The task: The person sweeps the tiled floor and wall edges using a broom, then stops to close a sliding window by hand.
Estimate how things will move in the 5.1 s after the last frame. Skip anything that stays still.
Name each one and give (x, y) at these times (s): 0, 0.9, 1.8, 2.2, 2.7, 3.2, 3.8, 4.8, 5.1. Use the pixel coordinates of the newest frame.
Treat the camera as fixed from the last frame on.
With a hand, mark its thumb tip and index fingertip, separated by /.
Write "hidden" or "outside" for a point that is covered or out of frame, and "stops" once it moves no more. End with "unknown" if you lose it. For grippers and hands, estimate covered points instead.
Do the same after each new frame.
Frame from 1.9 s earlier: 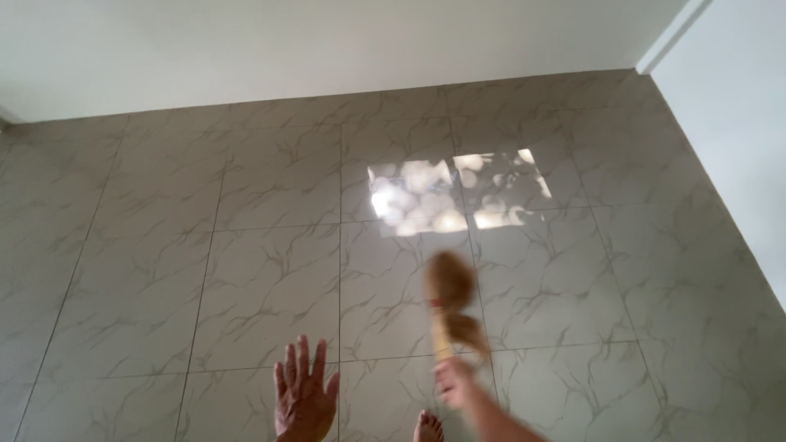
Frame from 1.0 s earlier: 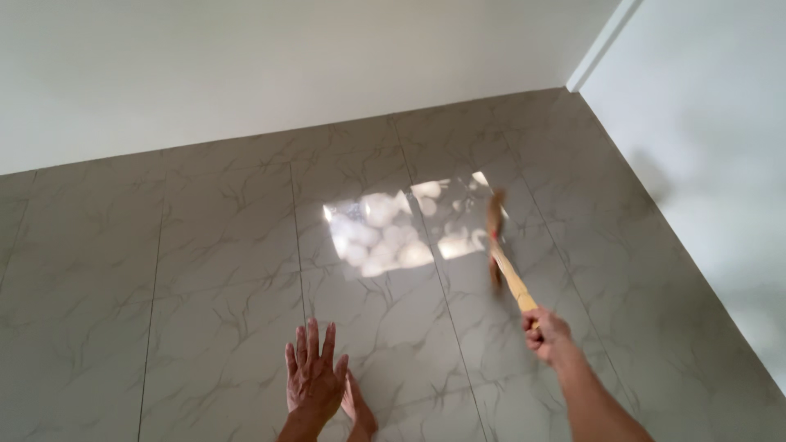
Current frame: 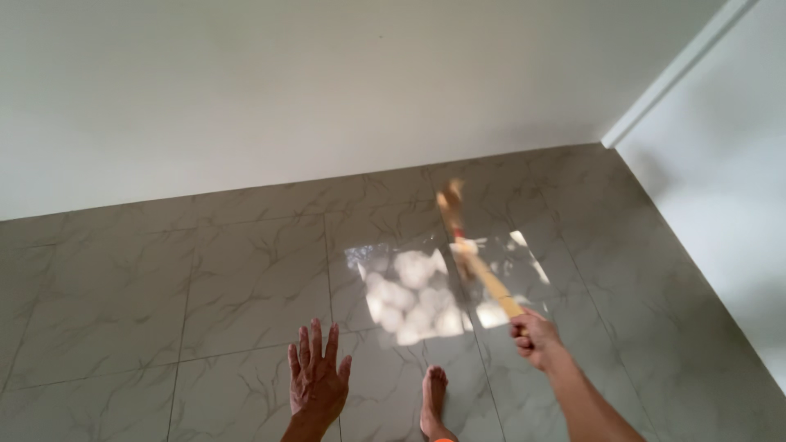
straw broom: (476, 265) (406, 225) (337, 238) (468, 208) (378, 224) (233, 173) (252, 17) outside outside
left hand: (348, 359)/(332, 325) (340, 300)/(323, 271) (348, 273)/(330, 244) (358, 248)/(344, 221) (302, 247)/(285, 222) (311, 216)/(295, 172) (261, 14)/outside outside outside
right hand: (515, 320)/(516, 305) (454, 265)/(452, 257) (397, 262)/(394, 255) (497, 244)/(500, 237) (392, 256)/(393, 252) (311, 170)/(308, 170) outside outside outside

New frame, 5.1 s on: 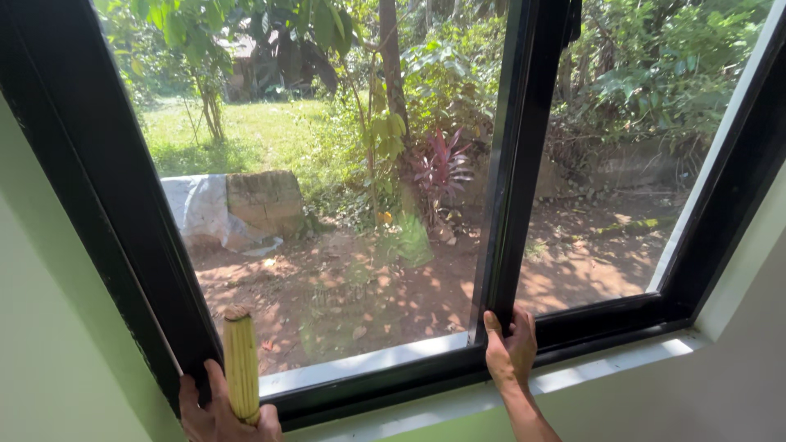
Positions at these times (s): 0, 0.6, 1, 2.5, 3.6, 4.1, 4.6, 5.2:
straw broom: (242, 374) (297, 357) (407, 306) (410, 251) (423, 248) (429, 248) (427, 250) (449, 282)
black-framed sliding window pane: (632, 160) (632, 160) (632, 160) (565, 129) (568, 143) (588, 136) (596, 129) (650, 129)
left hand: (259, 408)/(215, 369) (298, 400)/(264, 351) (420, 323)/(393, 286) (440, 239)/(407, 242) (445, 224)/(404, 221) (451, 227)/(411, 224) (449, 234)/(411, 231) (465, 211)/(421, 211)
right hand: (486, 312)/(505, 305) (480, 316)/(492, 300) (498, 239)/(499, 228) (418, 215)/(443, 156) (501, 231)/(522, 187) (502, 229)/(529, 188) (504, 236)/(525, 193) (476, 73)/(501, 34)

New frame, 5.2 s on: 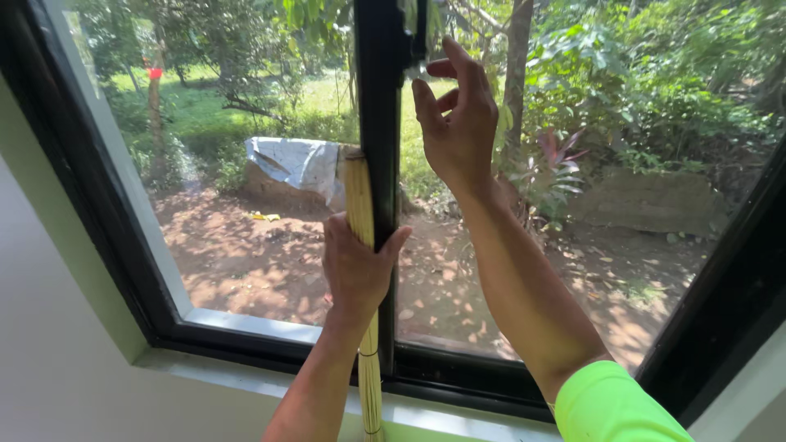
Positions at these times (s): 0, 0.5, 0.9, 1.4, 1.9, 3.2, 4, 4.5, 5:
straw broom: (366, 307) (357, 315) (355, 315) (360, 318) (359, 319) (364, 318) (369, 339) (366, 428) outside
black window latch: (419, 34) (409, 39) (406, 42) (414, 46) (412, 39) (431, 89) (444, 89) hidden hidden
left hand: (409, 236)/(360, 227) (403, 236)/(350, 226) (398, 235)/(352, 227) (399, 238)/(354, 229) (401, 241)/(359, 230) (408, 246)/(367, 236) (413, 257)/(371, 242) (391, 309)/(370, 307) outside/(369, 441)
right hand: (419, 86)/(448, 42) (402, 72)/(423, 17) (395, 75)/(405, 36) (415, 43)/(421, 32) (417, 49)/(420, 39) (429, 79)/(427, 58) (421, 147)/(462, 102) (400, 207)/(459, 158) (406, 419)/(398, 430)

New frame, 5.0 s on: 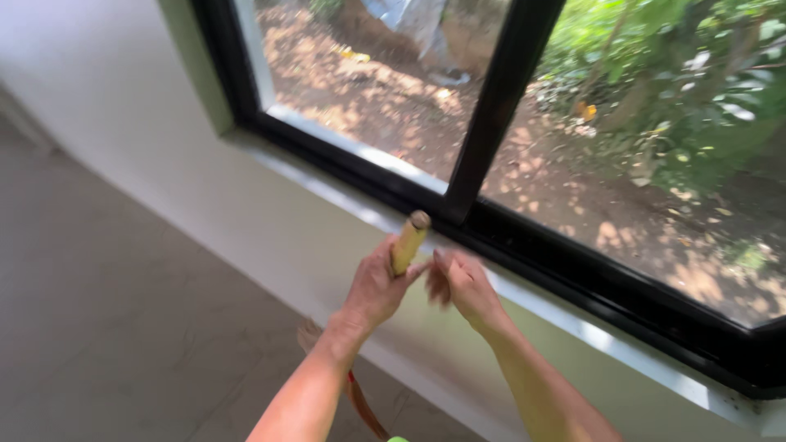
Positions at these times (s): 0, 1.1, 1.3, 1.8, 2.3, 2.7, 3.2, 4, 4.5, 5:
straw broom: (375, 313) (413, 425) (381, 435) (275, 387) outside (344, 415) (238, 359) (232, 377) outside outside
left hand: (423, 267)/(406, 252) outside outside (318, 441)/outside outside outside outside outside outside outside
right hand: (444, 248)/(432, 258) outside outside (319, 441)/outside outside (339, 441)/outside (274, 405)/(273, 392) (272, 372)/(276, 383) outside outside

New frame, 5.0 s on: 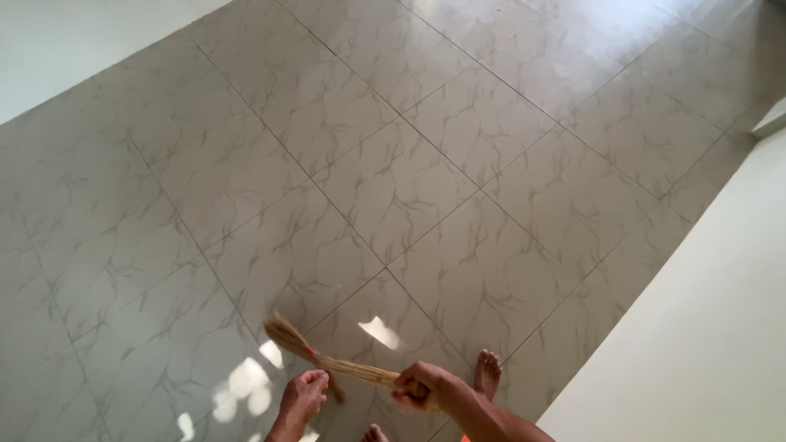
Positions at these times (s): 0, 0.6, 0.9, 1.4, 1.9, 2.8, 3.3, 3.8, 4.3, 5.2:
straw broom: (341, 366) (446, 194) (356, 251) (414, 272) (425, 206) (409, 227) (399, 176) (351, 222) (453, 155) (371, 180)
left hand: (325, 373)/(326, 374) (347, 365)/(345, 364) (354, 347)/(352, 345) (343, 366)/(337, 363) (333, 343)/(331, 341) (321, 297)/(320, 296) (331, 277)/(332, 277) (334, 284)/(333, 284) (335, 267)/(335, 268) (319, 225)/(325, 239)
right hand: (400, 378)/(397, 386) (458, 269)/(469, 247) (422, 324)/(415, 309) (462, 292)/(460, 299) (441, 282)/(452, 269) (442, 247)/(444, 252) (408, 239)/(407, 244) (395, 247)/(396, 252) (441, 196)/(443, 194) (418, 195)/(419, 198)

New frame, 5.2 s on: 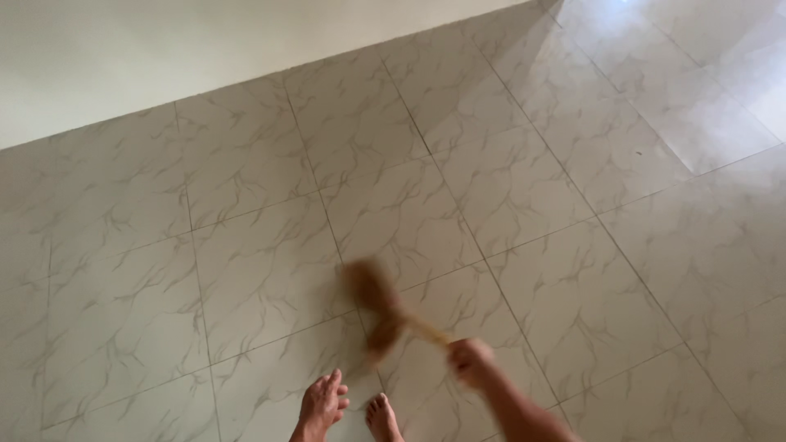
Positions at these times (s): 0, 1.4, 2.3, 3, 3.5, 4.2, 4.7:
straw broom: (405, 318) (470, 256) (382, 277) (424, 206) (293, 293) (401, 200) (298, 252)
left hand: (337, 371)/(343, 383) (337, 329)/(342, 339) (340, 335)/(346, 344) (342, 326)/(351, 332) (304, 338)/(314, 346) (292, 307)/(303, 315) (283, 299)/(294, 312)
right hand: (457, 345)/(456, 351) (486, 298)/(487, 301) (430, 301)/(425, 305) (419, 278)/(432, 269) (350, 315)/(348, 321) (399, 266)/(405, 262) (340, 292)/(341, 297)

